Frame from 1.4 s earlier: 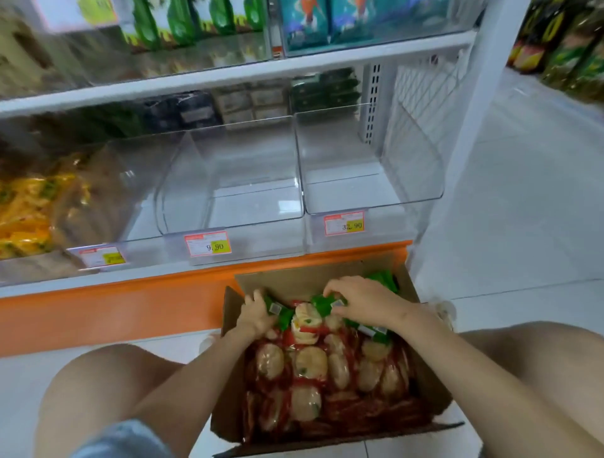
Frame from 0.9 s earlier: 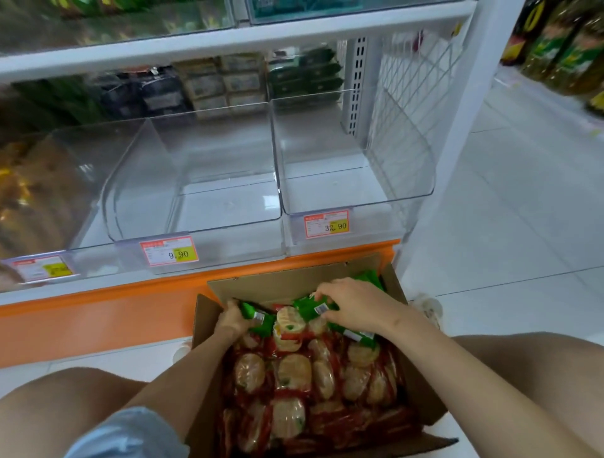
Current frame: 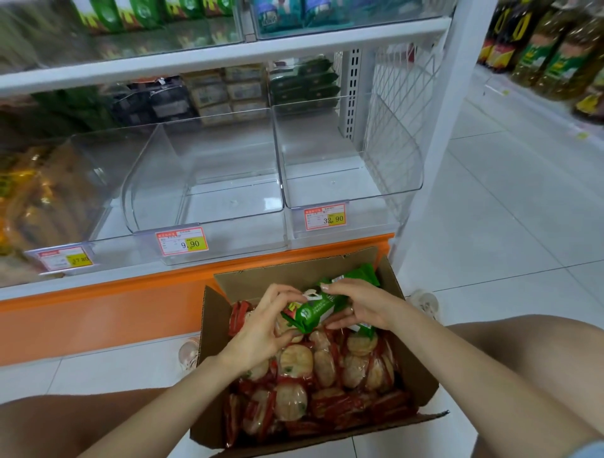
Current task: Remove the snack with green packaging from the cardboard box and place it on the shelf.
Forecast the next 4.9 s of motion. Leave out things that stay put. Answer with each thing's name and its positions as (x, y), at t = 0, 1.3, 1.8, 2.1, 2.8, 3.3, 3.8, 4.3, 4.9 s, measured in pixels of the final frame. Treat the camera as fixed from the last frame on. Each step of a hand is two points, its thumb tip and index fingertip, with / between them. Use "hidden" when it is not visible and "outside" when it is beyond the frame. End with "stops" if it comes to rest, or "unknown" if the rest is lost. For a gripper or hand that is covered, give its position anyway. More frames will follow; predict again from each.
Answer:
green snack packet: (306, 314) (323, 308) (268, 276) (119, 14) outside (79, 1) stops
green snack packet: (332, 300) (360, 284) (312, 271) (214, 31) outside outside outside hidden hidden
green snack packet: hidden hidden hidden (310, 296) (310, 296) (310, 296) (310, 296) (332, 293) (339, 282)
left hand: (297, 331)/(307, 301) (321, 291)/(308, 293) (276, 286)/(279, 227) outside outside (155, 53)/(152, 31) (315, 270)/(316, 261) (327, 304)/(334, 280) (326, 295)/(324, 270)
right hand: (318, 290)/(319, 295) (360, 277)/(365, 256) (300, 263)/(298, 233) outside outside (205, 55)/(173, 25) (349, 261)/(345, 256) (362, 266)/(360, 262) (362, 297)/(359, 268)

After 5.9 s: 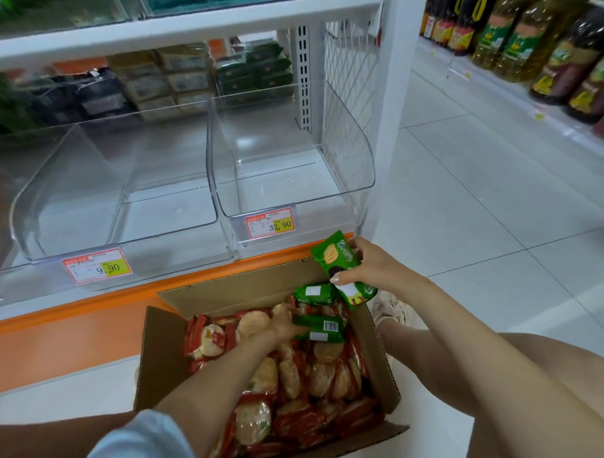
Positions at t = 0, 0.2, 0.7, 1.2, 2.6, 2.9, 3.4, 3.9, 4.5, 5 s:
green snack packet: (343, 269) (345, 267) (343, 285) (323, 297) (365, 285) (359, 280) (309, 192) outside outside outside
green snack packet: (319, 329) (322, 328) (316, 306) (289, 279) (335, 270) (327, 268) (245, 188) outside outside outside
green snack packet: (315, 294) (315, 294) hidden hidden (330, 296) (303, 292) (182, 255) outside outside outside
left hand: (311, 330)/(296, 314) (321, 322)/(303, 314) (314, 311)/(296, 279) (291, 290)/(287, 261) (326, 304)/(324, 278) (309, 306)/(302, 278) (188, 243)/(166, 216) outside outside outside
right hand: (329, 279)/(336, 246) (327, 266)/(337, 243) (331, 293)/(330, 277) (309, 312)/(297, 276) (347, 288)/(348, 268) (337, 284)/(335, 255) (262, 212)/(254, 167) unknown

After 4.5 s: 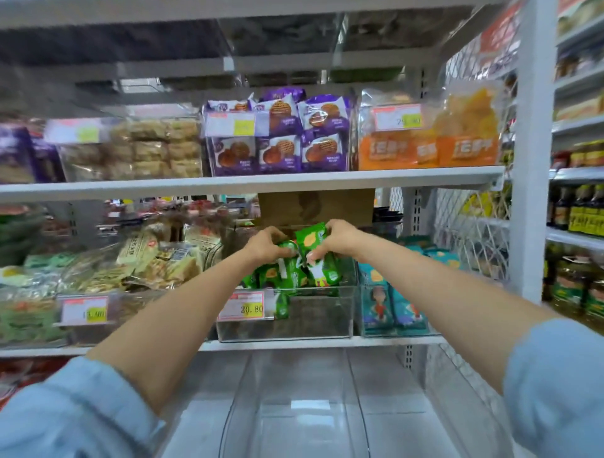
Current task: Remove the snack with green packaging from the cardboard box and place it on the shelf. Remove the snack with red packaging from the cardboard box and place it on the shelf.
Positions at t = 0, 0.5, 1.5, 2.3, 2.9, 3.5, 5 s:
green snack packet: (319, 257) (327, 294) stops
green snack packet: (297, 266) (298, 294) stops
green snack packet: (278, 269) (280, 295) hidden hidden hidden hidden hidden
left hand: (297, 252)/(283, 236) (294, 262)/(291, 254) outside outside outside outside outside
right hand: (303, 259)/(316, 235) (318, 262)/(309, 257) outside outside outside outside outside

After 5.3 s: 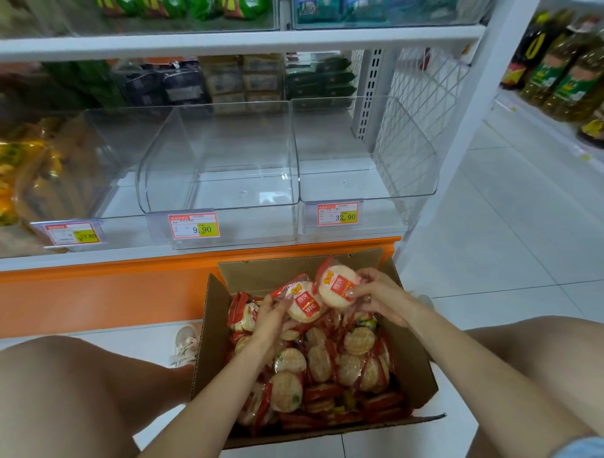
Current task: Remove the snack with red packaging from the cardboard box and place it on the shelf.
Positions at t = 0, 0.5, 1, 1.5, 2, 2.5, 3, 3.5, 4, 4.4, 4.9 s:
red rice cracker packet: (338, 285) (318, 282) (316, 257) (240, 159) (216, 142) (208, 167) stops
red rice cracker packet: (302, 300) (309, 304) (309, 283) (244, 191) (222, 170) (211, 185) stops
red rice cracker packet: hidden (291, 317) (291, 317) (291, 317) (291, 317) (291, 317) (291, 317) (291, 317) (291, 317) (294, 312) (304, 305)
left hand: (293, 296)/(292, 294) (303, 269)/(305, 280) (296, 248)/(292, 240) (167, 182)/(171, 174) (177, 159)/(168, 147) (142, 145)/(137, 135) (157, 144)/(156, 137) (169, 141)/(173, 135) (240, 257)/(248, 242) (291, 333)/(289, 299) (286, 301)/(291, 301)
right hand: (345, 298)/(347, 275) (323, 284)/(338, 287) (322, 264)/(325, 246) (246, 165)/(255, 144) (217, 144)/(227, 136) (200, 165)/(216, 164) (202, 170)/(227, 166) (212, 159)/(217, 151) (298, 284)/(292, 276) (313, 293)/(309, 289) (318, 299)/(318, 279)

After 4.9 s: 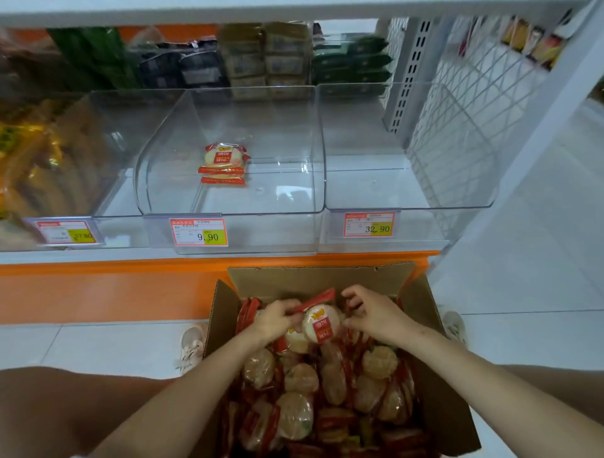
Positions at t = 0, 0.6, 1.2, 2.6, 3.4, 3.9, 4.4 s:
red rice cracker packet: (320, 320) (348, 310) (347, 309) (272, 132) (259, 162) stops
left hand: (300, 315)/(307, 315) (273, 333)/(259, 312) (258, 322)/(261, 314) (203, 170)/(206, 165) (199, 152)/(207, 149) (269, 226)/(274, 223) (304, 346)/(295, 324)
right hand: (338, 320)/(339, 294) (350, 313)/(355, 305) (349, 311)/(352, 304) (267, 131)/(277, 129) (252, 149)/(262, 155) (294, 221)/(284, 207) (334, 325)/(332, 322)

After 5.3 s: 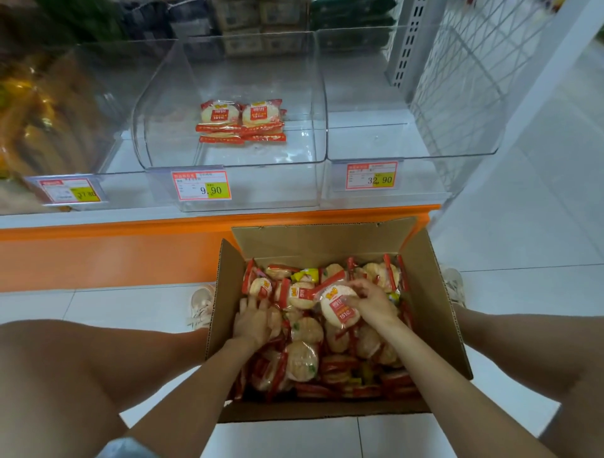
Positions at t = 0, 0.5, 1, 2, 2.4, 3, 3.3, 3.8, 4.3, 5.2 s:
red rice cracker packet: (338, 302) (338, 295) (327, 296) (318, 279) (333, 270) (263, 51) (220, 86) (216, 124) (213, 149) (206, 146)
left hand: (270, 323)/(265, 294) (283, 289)/(279, 276) (314, 325)/(334, 307) (307, 282)/(303, 273) (310, 265)/(304, 257) (185, 130)/(178, 118) (162, 117)/(163, 120) (161, 110)/(159, 100) (166, 107)/(164, 96) (307, 261)/(310, 253)
right hand: (341, 299)/(343, 287) (347, 291)/(350, 275) (329, 282)/(325, 285) (326, 289)/(337, 268) (337, 270)/(343, 257) (270, 49)/(276, 44) (221, 77)/(239, 77) (219, 117)/(222, 114) (222, 144)/(221, 142) (337, 266)/(335, 254)

